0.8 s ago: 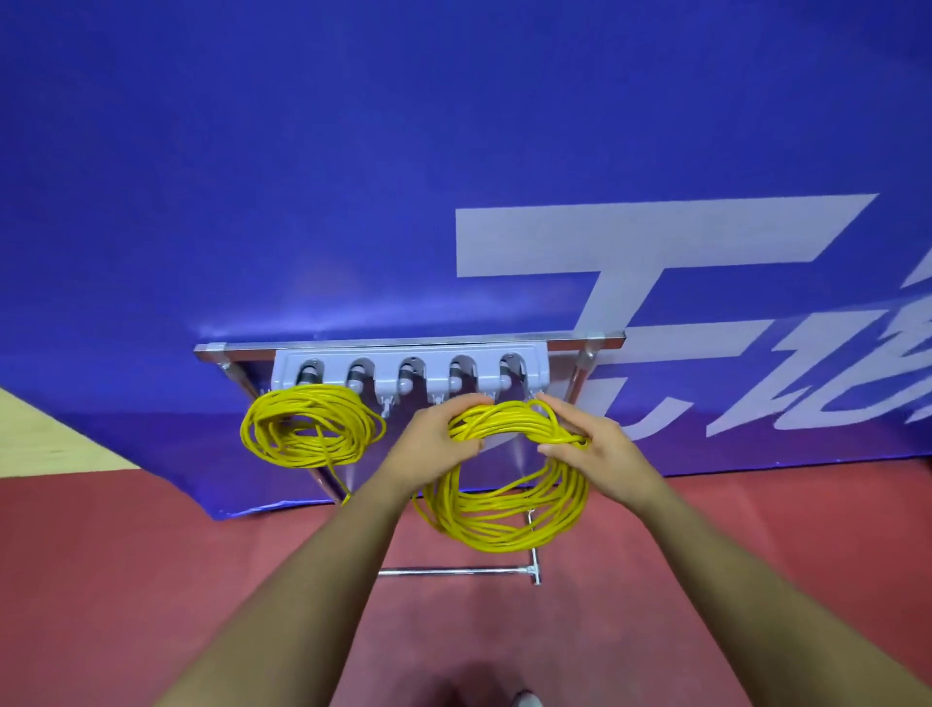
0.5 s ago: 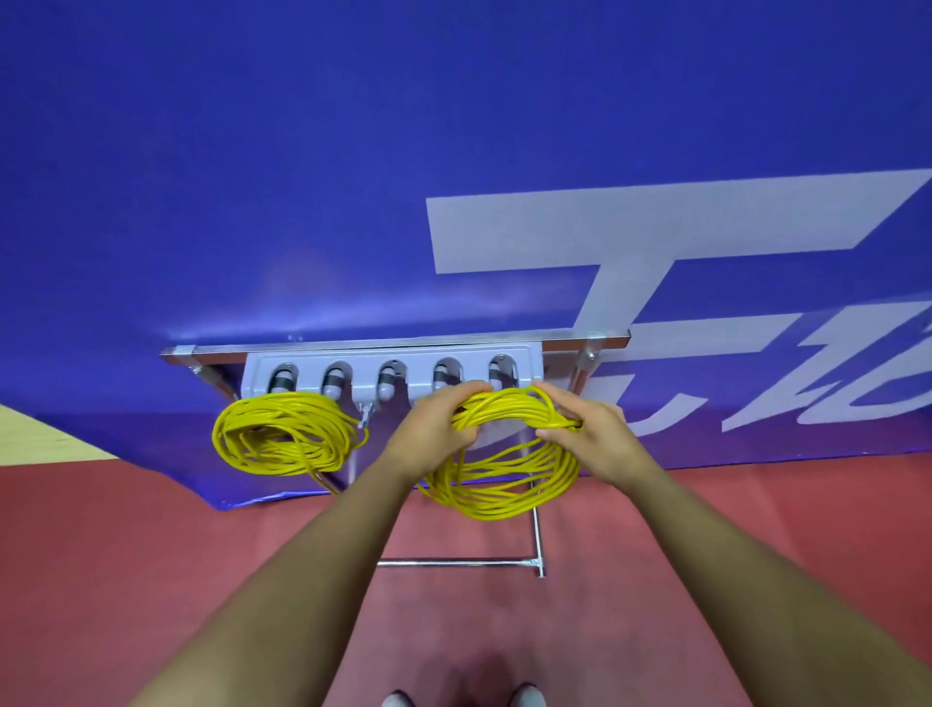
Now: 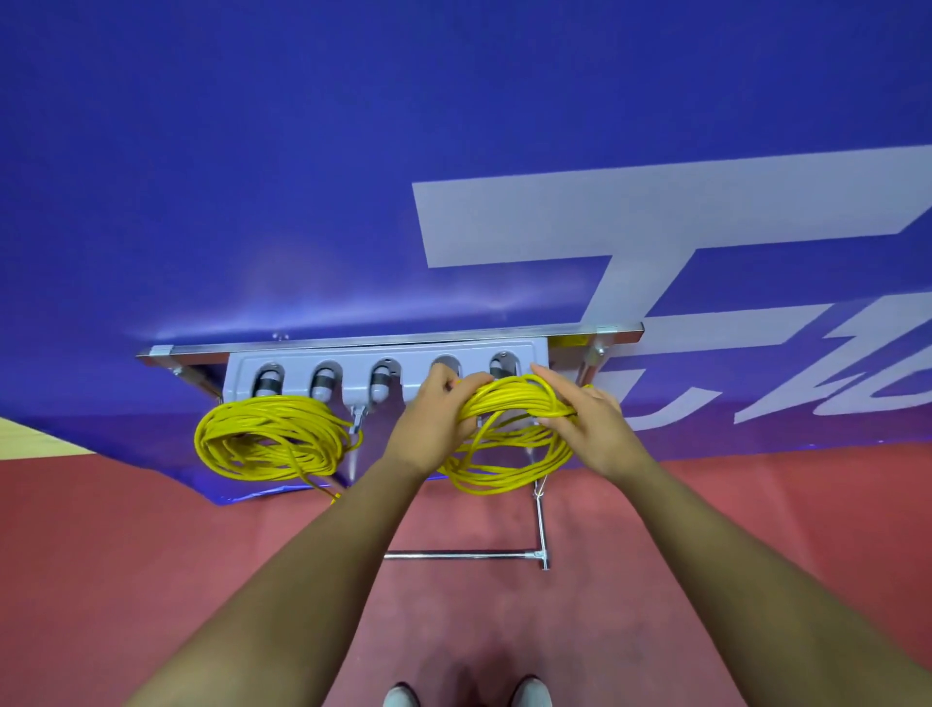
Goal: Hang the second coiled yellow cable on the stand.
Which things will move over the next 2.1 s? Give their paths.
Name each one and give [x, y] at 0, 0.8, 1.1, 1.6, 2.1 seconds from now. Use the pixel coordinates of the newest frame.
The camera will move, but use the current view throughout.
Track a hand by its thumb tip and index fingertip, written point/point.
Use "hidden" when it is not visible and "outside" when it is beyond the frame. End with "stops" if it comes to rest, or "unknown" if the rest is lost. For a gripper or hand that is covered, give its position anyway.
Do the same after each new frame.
left hand: [474, 422]/[491, 381] [477, 421]/[486, 372] [462, 416]/[484, 374] [461, 420]/[473, 399] [469, 432]/[472, 423]
right hand: [541, 413]/[536, 362] [540, 412]/[529, 378] [539, 414]/[533, 385] [540, 415]/[546, 394] [546, 426]/[546, 401]

